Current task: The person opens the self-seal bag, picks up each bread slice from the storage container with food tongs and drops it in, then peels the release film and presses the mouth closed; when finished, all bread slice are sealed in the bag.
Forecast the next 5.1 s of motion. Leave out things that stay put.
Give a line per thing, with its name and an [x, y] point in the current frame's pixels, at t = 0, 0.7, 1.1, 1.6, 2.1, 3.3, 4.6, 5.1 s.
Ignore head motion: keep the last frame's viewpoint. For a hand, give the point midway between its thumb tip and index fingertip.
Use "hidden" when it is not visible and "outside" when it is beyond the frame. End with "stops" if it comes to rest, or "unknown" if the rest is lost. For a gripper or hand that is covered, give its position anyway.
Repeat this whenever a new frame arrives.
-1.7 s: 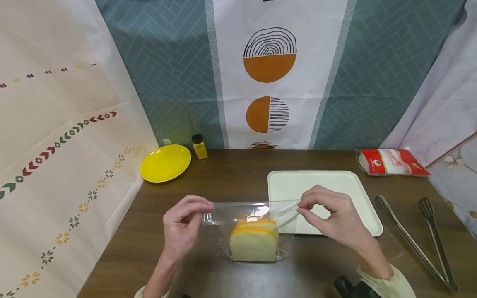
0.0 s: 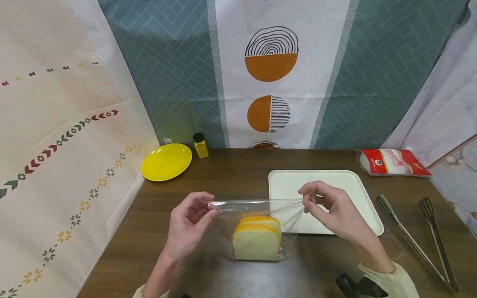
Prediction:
clear plastic bag with bread slices: [257, 230] [260, 231] [261, 233] [260, 234] [260, 234] [257, 233] [255, 230] [244, 229]
left hand: [213, 207] [218, 210] [221, 212] [221, 215] [219, 215] [212, 215] [206, 213] [192, 212]
right hand: [300, 200] [299, 200] [247, 208] [239, 214] [256, 215] [282, 212] [291, 207] [282, 204]

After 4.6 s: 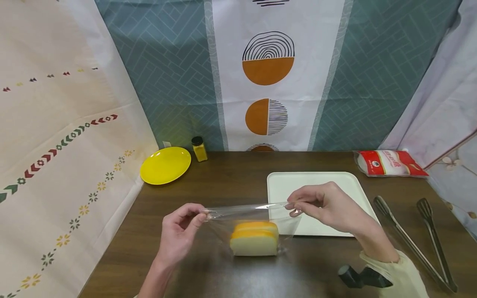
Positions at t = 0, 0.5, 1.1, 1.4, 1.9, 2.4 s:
clear plastic bag with bread slices: [253, 231] [242, 230] [229, 223] [227, 215] [228, 206] [230, 203]
left hand: [204, 215] [190, 214] [180, 202] [182, 191] [189, 174] [199, 167]
right hand: [288, 208] [279, 205] [262, 195] [258, 185] [254, 169] [256, 165]

